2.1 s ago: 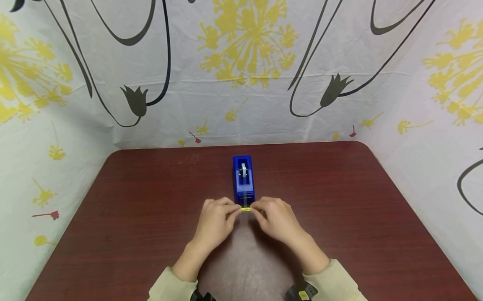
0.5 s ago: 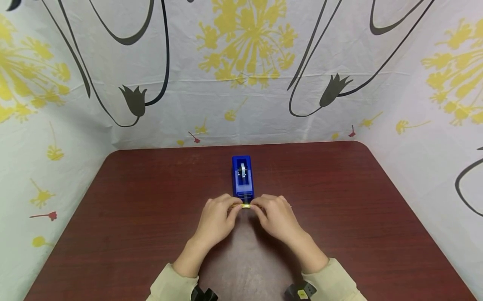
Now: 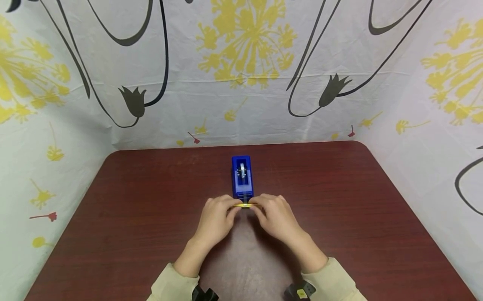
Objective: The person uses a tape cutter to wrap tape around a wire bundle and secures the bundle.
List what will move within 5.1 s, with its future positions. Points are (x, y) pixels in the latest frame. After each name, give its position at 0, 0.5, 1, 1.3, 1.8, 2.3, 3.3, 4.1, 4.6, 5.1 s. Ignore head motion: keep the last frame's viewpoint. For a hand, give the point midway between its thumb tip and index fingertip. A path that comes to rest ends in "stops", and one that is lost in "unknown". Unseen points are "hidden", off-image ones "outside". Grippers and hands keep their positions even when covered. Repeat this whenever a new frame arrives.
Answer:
left hand: (246, 206) (245, 203) (245, 204) (246, 205) (246, 204) (246, 202) (245, 201) (245, 199) (243, 190) (247, 188)

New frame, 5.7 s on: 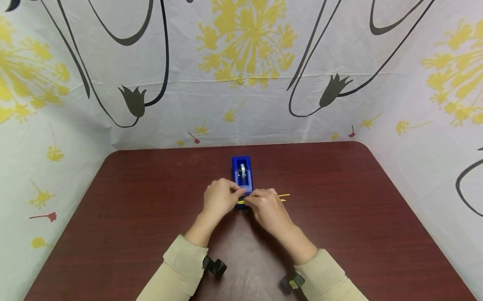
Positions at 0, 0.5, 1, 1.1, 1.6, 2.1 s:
left hand: (248, 190) (248, 191) (249, 191) (248, 191) (243, 188) (249, 202)

